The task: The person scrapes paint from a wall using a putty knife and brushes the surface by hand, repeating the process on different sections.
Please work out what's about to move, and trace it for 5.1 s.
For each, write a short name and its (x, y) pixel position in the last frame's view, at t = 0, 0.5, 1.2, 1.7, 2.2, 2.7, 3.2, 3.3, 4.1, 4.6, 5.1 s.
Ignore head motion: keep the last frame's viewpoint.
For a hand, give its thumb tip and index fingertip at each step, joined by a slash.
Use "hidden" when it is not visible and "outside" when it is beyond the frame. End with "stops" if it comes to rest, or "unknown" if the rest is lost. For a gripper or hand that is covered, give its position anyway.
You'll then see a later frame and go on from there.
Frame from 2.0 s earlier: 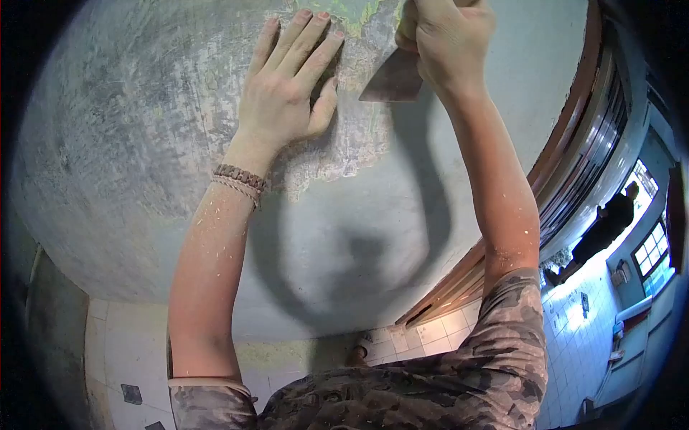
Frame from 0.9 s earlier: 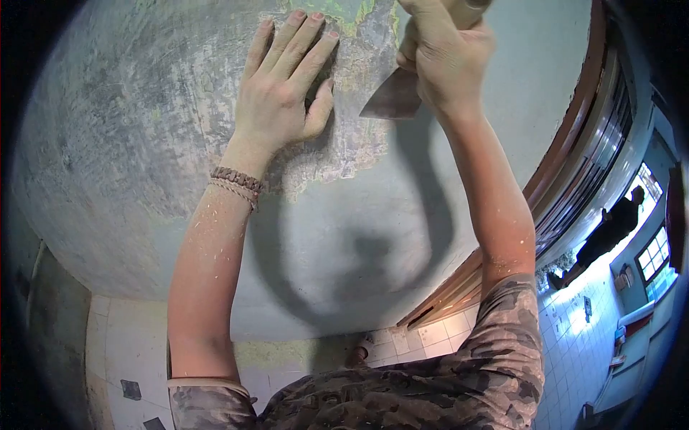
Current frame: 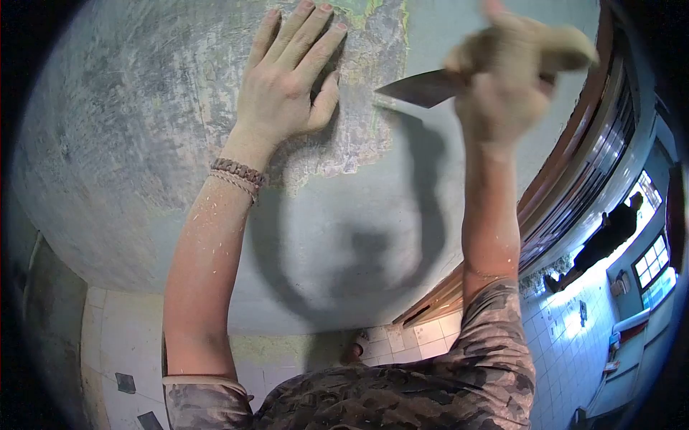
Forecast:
putty knife with wooden handle: (458, 77) (442, 88) (429, 97) (426, 106) (422, 116) (410, 219) (392, 322) (402, 333) (464, 263) (493, 54) outside
right hand: (463, 13)/(464, 44) (458, 20)/(460, 56) (464, 29)/(461, 47) (450, 45)/(450, 63) (453, 51)/(448, 65) (414, 183)/(426, 206) (397, 303)/(397, 309) (414, 312)/(413, 318) (464, 299)/(462, 274) (497, 84)/(495, 49) (480, 29)/outside

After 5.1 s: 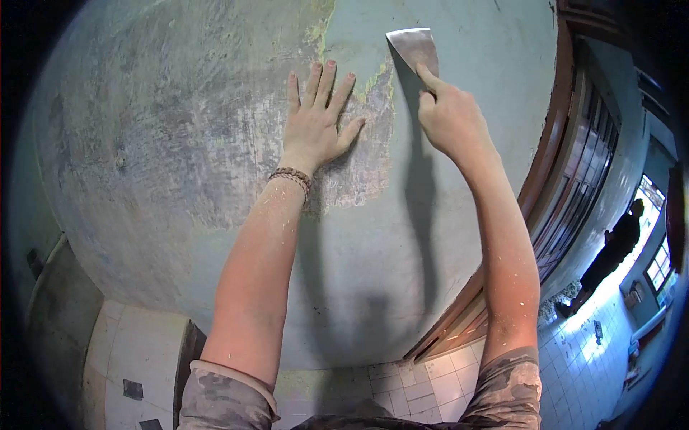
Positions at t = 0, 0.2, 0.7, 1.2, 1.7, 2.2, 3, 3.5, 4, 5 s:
putty knife with wooden handle: (424, 75) (427, 83) (425, 83) (418, 86) (418, 79) (420, 81) (418, 54) (425, 94) (416, 54) (442, 190)
right hand: (431, 98)/(425, 73) (433, 99)/(425, 74) (427, 99)/(421, 85) (407, 86)/(414, 69) (408, 80)/(415, 77) (407, 78)/(415, 73) (402, 45)/(410, 41) (408, 89)/(420, 71) (404, 50)/(416, 35) (444, 195)/(436, 182)

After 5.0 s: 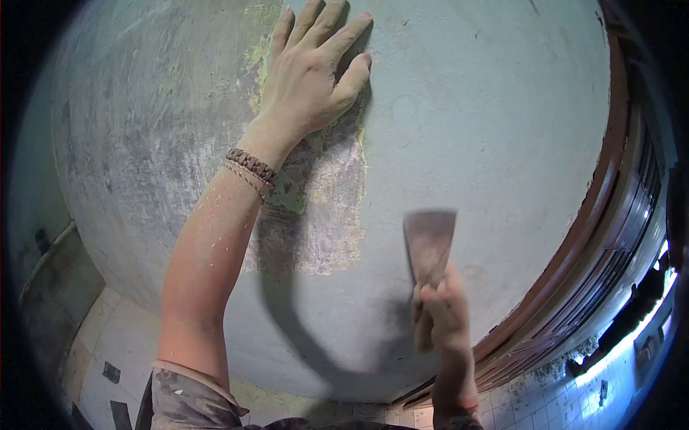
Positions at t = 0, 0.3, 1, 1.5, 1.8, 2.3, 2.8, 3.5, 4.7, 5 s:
putty knife with wooden handle: (428, 277) (438, 142) (428, 109) (433, 115) (401, 114) (390, 118) (429, 117) (416, 112) (456, 118) (387, 118)
left hand: (359, 50)/(371, 19) (348, 60)/(361, 28) (331, 98)/(331, 42) (329, 101)/(330, 45) (329, 104)/(329, 38) (323, 105)/(326, 40) (318, 103)/(320, 38) (317, 102)/(321, 38) unknown
right hand: (428, 287)/(424, 263) (451, 146)/(456, 132) (400, 115)/(400, 127) (400, 136)/(415, 126) (380, 140)/(414, 121) (405, 143)/(442, 121) (405, 139)/(425, 127) (389, 138)/(415, 130) (400, 133)/(420, 121) (376, 141)/(412, 109)

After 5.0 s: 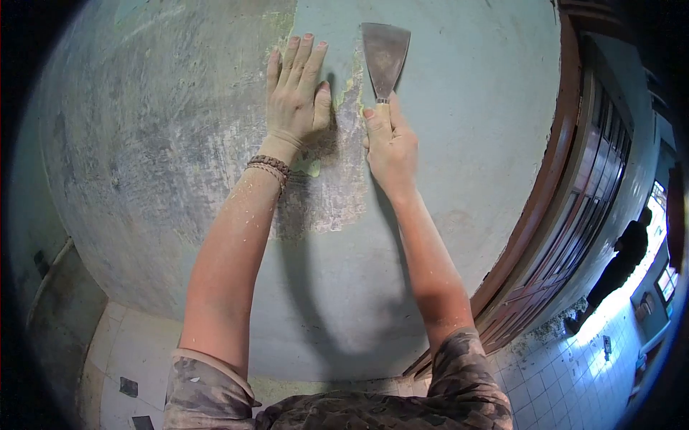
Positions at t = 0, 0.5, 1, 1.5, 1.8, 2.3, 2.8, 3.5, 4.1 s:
putty knife with wooden handle: (382, 95) (450, 139) (431, 124) (386, 114) (381, 107) (388, 106) (389, 105) (394, 81) (396, 85)
left hand: (323, 83)/(321, 42) (355, 59)/(360, 29) (348, 59)/(356, 43) (325, 85)/(322, 71) (360, 115)/(385, 79) (395, 91)/(402, 64) (399, 88)/(403, 60) (402, 73)/(406, 48) (402, 77)/(409, 52)
right hand: (378, 109)/(397, 88) (448, 151)/(434, 152) (424, 141)/(432, 125) (379, 131)/(393, 111) (376, 116)/(389, 102) (384, 104)/(393, 92) (388, 99)/(372, 106) (399, 84)/(384, 96) (395, 84)/(380, 94)

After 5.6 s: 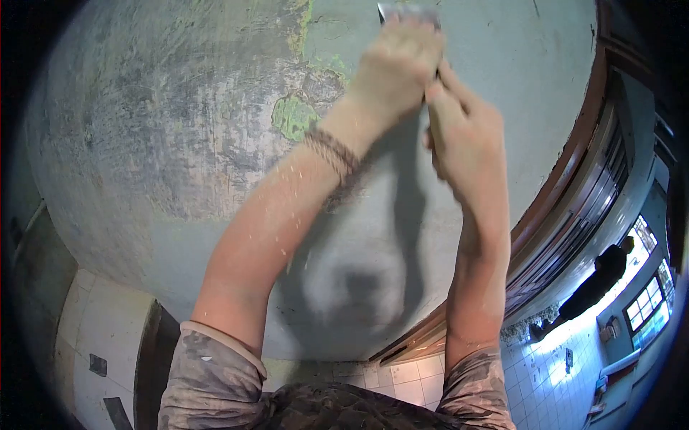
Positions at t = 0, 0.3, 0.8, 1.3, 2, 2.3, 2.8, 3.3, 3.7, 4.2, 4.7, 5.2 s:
putty knife with wooden handle: (431, 77) (458, 91) (456, 59) (452, 94) (437, 139) (429, 150) (417, 140) (406, 156) (393, 159) (411, 113) (400, 135) (421, 69)
left hand: (438, 64)/(443, 37) (459, 74)/(460, 47) (455, 60)/(439, 25) (456, 79)/(454, 45) (447, 118)/(445, 88) (437, 129)/(442, 100) (427, 117)/(438, 93) (417, 137)/(427, 113) (411, 137)/(420, 114) (426, 96)/(442, 75) (411, 107)/(421, 86) (436, 69)/(449, 45)
right hand: (439, 93)/(425, 83) (472, 95)/(460, 72) (482, 75)/(461, 55) (477, 110)/(463, 84) (450, 157)/(443, 126) (435, 160)/(433, 131) (427, 160)/(424, 125) (401, 176)/(412, 138) (391, 171)/(406, 135) (416, 125)/(413, 93) (405, 141)/(404, 111) (422, 82)/(416, 56)

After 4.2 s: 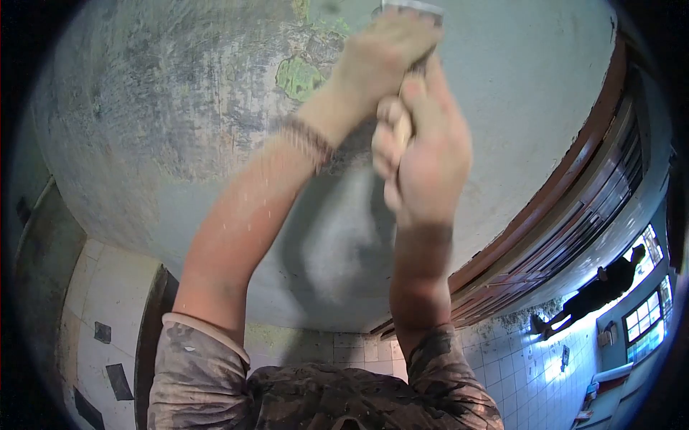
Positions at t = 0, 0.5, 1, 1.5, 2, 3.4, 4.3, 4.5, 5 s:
putty knife with wooden handle: (413, 73) (401, 95) (424, 30) (410, 92) (427, 40) (431, 67) (467, 62) (474, 87) (447, 71)
left hand: (430, 58)/(446, 37) (415, 69)/(426, 48) (441, 32)/(454, 9) (425, 70)/(440, 46) (438, 37)/(449, 13) (440, 55)/(449, 29) (451, 51)/(463, 25) (453, 72)/(466, 41) (426, 62)/(448, 39)
right hand: (413, 80)/(416, 54) (404, 98)/(407, 71) (421, 39)/(418, 17) (411, 95)/(408, 64) (430, 52)/(418, 25) (439, 76)/(421, 47) (488, 73)/(465, 53) (494, 105)/(473, 79) (472, 82)/(451, 63)

